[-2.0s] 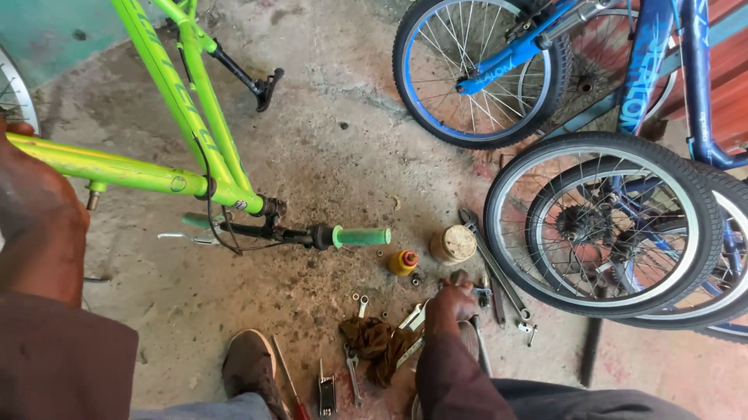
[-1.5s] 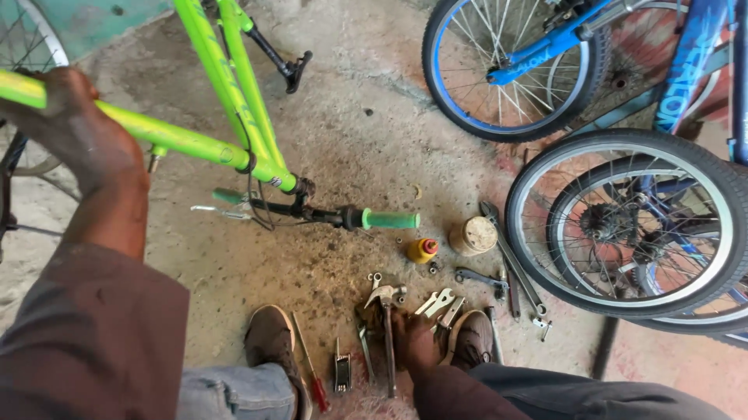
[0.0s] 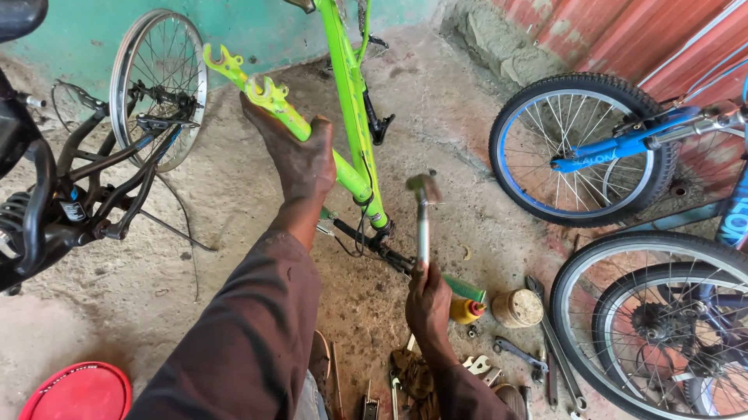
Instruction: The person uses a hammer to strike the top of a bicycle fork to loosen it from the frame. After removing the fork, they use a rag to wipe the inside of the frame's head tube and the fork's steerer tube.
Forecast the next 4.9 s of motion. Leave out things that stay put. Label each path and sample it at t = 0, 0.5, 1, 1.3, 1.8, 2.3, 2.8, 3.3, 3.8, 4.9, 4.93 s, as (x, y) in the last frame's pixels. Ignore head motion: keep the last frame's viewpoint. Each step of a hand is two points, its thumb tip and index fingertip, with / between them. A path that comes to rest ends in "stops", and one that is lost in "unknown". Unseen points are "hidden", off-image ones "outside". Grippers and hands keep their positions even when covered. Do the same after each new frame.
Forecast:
claw hammer: (423, 228) (421, 236) (429, 250) (449, 207) (442, 231) (419, 244) (461, 202) (399, 243) (393, 248) (407, 237) (405, 239)
lime green bicycle fork: (292, 123) (287, 124) (281, 118) (289, 122) (280, 127) (286, 133) (307, 130) (312, 129) (306, 129) (288, 129) (289, 130)
lime green bicycle frame: (348, 82) (349, 84) (351, 80) (350, 90) (346, 87) (345, 87) (361, 91) (372, 91) (362, 88) (346, 87) (345, 88)
black handlebar with green grips: (376, 247) (368, 251) (367, 249) (371, 248) (369, 248) (380, 244) (350, 251) (334, 247) (355, 249) (372, 241) (372, 242)
left hand: (315, 118)/(245, 86) (305, 125)/(236, 90) (304, 123)/(238, 82) (309, 118)/(239, 90) (296, 125)/(227, 101) (302, 128)/(230, 108) (326, 129)/(257, 85) (333, 130)/(271, 82) (320, 126)/(256, 85) (306, 122)/(237, 96) (308, 123)/(240, 96)
right hand: (424, 264)/(414, 278) (419, 273)/(413, 288) (428, 281)/(417, 294) (433, 253)/(418, 257) (438, 262)/(421, 283) (417, 269)/(419, 282) (447, 247)/(427, 254) (400, 279)/(384, 292) (392, 277)/(381, 294) (406, 268)/(401, 285) (404, 269)/(400, 285)

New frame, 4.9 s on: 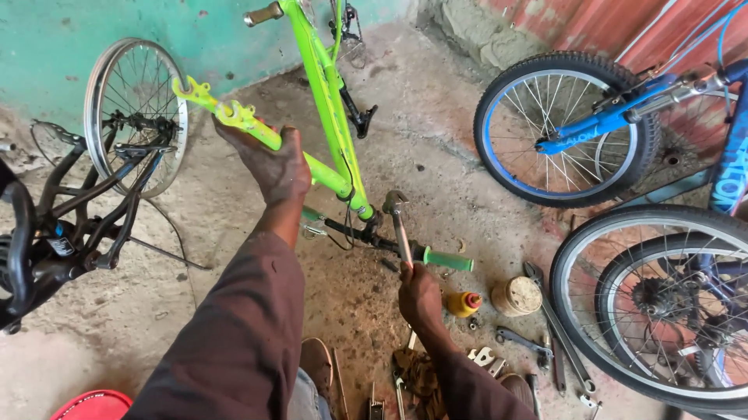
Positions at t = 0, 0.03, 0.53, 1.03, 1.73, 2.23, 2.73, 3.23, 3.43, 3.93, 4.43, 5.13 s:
claw hammer: (401, 232) (400, 234) (463, 159) (430, 217) (385, 245) (392, 221) (515, 123) (445, 213) (406, 241) (388, 228) (541, 121) (396, 244)
lime green bicycle fork: (268, 136) (269, 137) (278, 132) (278, 137) (296, 135) (278, 135) (283, 138) (276, 139) (277, 140) (278, 141) (282, 136) (285, 130)
lime green bicycle frame: (327, 87) (327, 88) (329, 83) (332, 81) (350, 85) (330, 81) (333, 84) (339, 84) (335, 86) (332, 85) (327, 86) (326, 83)
black handlebar with green grips: (370, 239) (370, 240) (369, 236) (337, 241) (336, 243) (359, 239) (369, 238) (349, 240) (349, 243) (353, 242) (356, 240) (334, 238)
left hand: (285, 128)/(212, 109) (287, 128)/(215, 109) (294, 129)/(221, 107) (300, 135)/(225, 103) (319, 131)/(245, 89) (300, 134)/(225, 102) (300, 134)/(226, 108) (291, 139)/(221, 112) (293, 138)/(222, 109) (296, 138)/(224, 112) (303, 137)/(229, 111) (312, 127)/(238, 98)
right hand: (402, 264)/(399, 280) (400, 264)/(398, 281) (447, 206)/(428, 209) (431, 248)/(416, 268) (391, 270)/(378, 290) (399, 249)/(386, 270) (462, 194)/(436, 198) (442, 246)/(426, 264) (410, 267)/(399, 289) (394, 252)/(383, 275) (467, 186)/(446, 188) (391, 285)/(384, 298)

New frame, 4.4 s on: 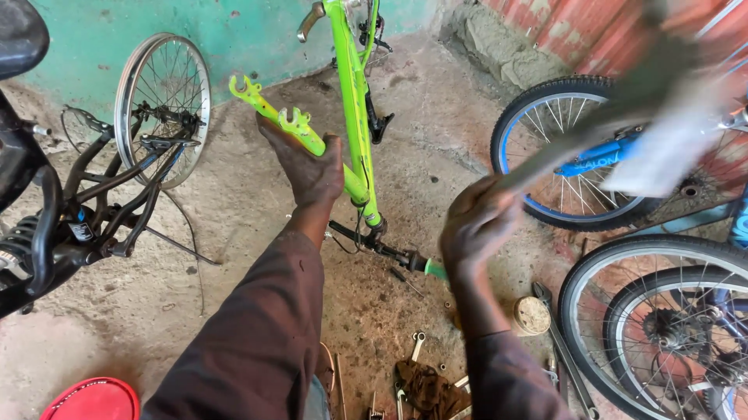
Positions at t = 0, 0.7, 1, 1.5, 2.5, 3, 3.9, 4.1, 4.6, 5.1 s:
claw hammer: (573, 138) (411, 250) (373, 272) (449, 210) (408, 266) (445, 229) (459, 221) (445, 260) (423, 270) (426, 234)
lime green bicycle fork: (306, 138) (312, 131) (313, 129) (315, 137) (310, 128) (306, 132) (304, 133) (309, 132) (314, 133) (324, 133)
black handlebar with green grips: (373, 244) (352, 240) (360, 241) (373, 245) (378, 239) (379, 241) (377, 244) (379, 244) (382, 243) (390, 240)
left hand: (327, 140)/(257, 110) (338, 131)/(270, 98) (341, 131)/(273, 101) (340, 132)/(282, 108) (340, 127)/(272, 105) (334, 130)/(268, 109) (329, 132)/(252, 114) (338, 128)/(263, 110) (340, 129)/(272, 107) (343, 134)/(269, 114)
right hand: (493, 197)/(471, 198) (404, 291)/(396, 303) (381, 302)/(381, 305) (434, 252)/(413, 258) (407, 304)/(399, 291) (431, 274)/(418, 286) (440, 270)/(421, 283) (424, 293)/(410, 299) (417, 302)/(407, 316) (422, 263)/(416, 271)

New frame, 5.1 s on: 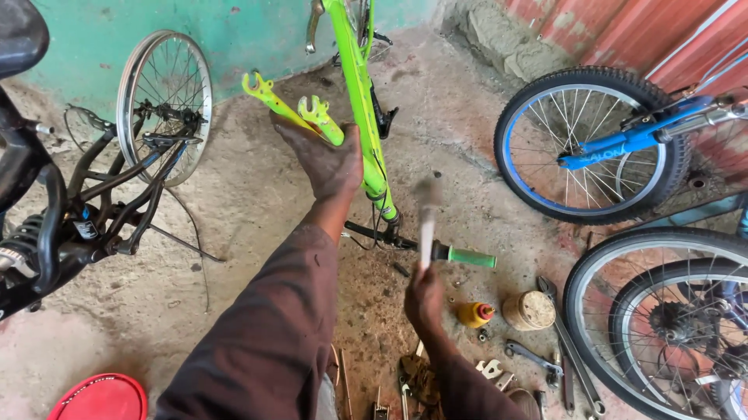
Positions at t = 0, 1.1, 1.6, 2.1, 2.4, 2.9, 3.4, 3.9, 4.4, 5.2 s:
claw hammer: (427, 231) (426, 263) (450, 223) (466, 239) (400, 266) (466, 220) (435, 249) (475, 257) (443, 243) (460, 249)
black handlebar with green grips: (389, 238) (390, 240) (391, 240) (370, 242) (376, 242) (387, 237) (379, 242) (387, 242) (386, 242) (377, 244)
left hand: (341, 131)/(266, 112) (351, 131)/(280, 109) (353, 129)/(280, 107) (347, 127)/(273, 100) (350, 127)/(281, 102) (353, 126)/(288, 101) (343, 135)/(272, 111) (346, 133)/(286, 112) (345, 131)/(281, 107) (332, 129)/(268, 108)
right hand: (422, 261)/(417, 268) (418, 300)/(409, 312) (437, 254)/(430, 264) (442, 283)/(427, 292) (403, 299)/(398, 307) (447, 270)/(431, 278) (432, 267)/(420, 284) (443, 288)/(423, 296) (432, 286)/(418, 297) (448, 280)/(431, 294)

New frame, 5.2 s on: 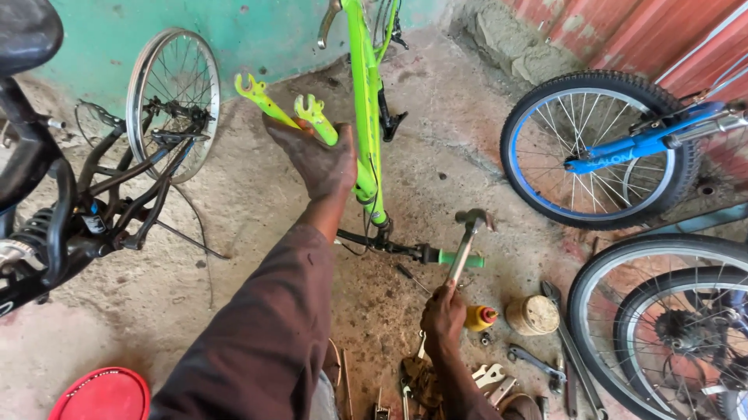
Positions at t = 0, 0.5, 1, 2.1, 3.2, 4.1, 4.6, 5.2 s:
claw hammer: (463, 251) (415, 265) (479, 225) (437, 260) (447, 258) (405, 290) (353, 277) (388, 313)
lime green bicycle fork: (316, 131) (324, 122) (327, 126) (327, 126) (339, 149) (374, 147) (356, 138) (352, 137)
lime green bicycle frame: (366, 86) (360, 82) (360, 83) (362, 82) (376, 91) (406, 86) (397, 81) (392, 81)
black handlebar with green grips: (381, 244) (393, 238) (398, 241) (402, 243) (391, 249) (369, 255) (373, 254) (393, 252)
left hand: (339, 128)/(276, 106) (350, 126)/(284, 108) (352, 124)/(285, 106) (349, 124)/(289, 103) (328, 126)/(330, 93) (427, 160)/(356, 81) (398, 127)/(311, 94) (393, 128)/(308, 94)
right hand: (450, 282)/(433, 295) (417, 296)/(412, 299) (460, 270)/(442, 276) (455, 273)/(434, 288) (439, 280)/(427, 296) (403, 324)/(396, 335) (360, 308)/(360, 318) (389, 343)/(386, 358)

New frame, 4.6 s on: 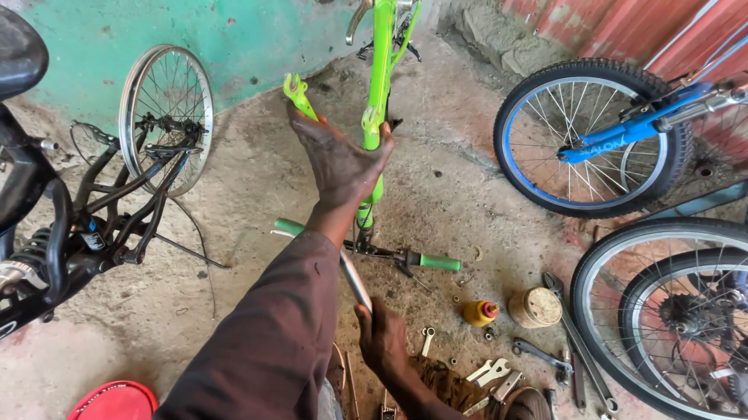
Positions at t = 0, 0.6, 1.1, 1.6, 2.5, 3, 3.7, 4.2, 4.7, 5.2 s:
claw hammer: (352, 275) (390, 309) (419, 265) (455, 230) (485, 204) (443, 309) (422, 375) (404, 374) hidden hidden
lime green bicycle fork: (345, 138) (342, 137) (338, 135) (336, 145) (325, 149) (329, 150) (324, 131) (319, 142) (332, 159) (333, 183)
lime green bicycle frame: (381, 79) (377, 79) (368, 80) (370, 86) (367, 92) (357, 91) (363, 93) (356, 88) (371, 120) (370, 116)
black handlebar with green grips: (363, 249) (383, 246) (395, 242) (387, 248) (383, 246) (384, 257) (384, 257) (384, 257) (506, 216) (483, 177)
left hand: (386, 124)/(298, 97) (381, 125)/(295, 98) (375, 118)/(288, 106) (371, 127)/(289, 103) (316, 122)/(284, 86) (325, 121)/(294, 82) (338, 103)/(277, 82) (321, 110)/(249, 116) (289, 106)/(268, 162) (264, 179)/(280, 225)
right hand: (362, 306)/(363, 316) (394, 339)/(391, 354) (412, 295)/(404, 305) (441, 275)/(424, 283) (467, 243)/(442, 259) (437, 331)/(435, 337) (419, 387)/(426, 379) (432, 255)/(410, 266) (514, 165)/(479, 177) (486, 90)/(491, 104)

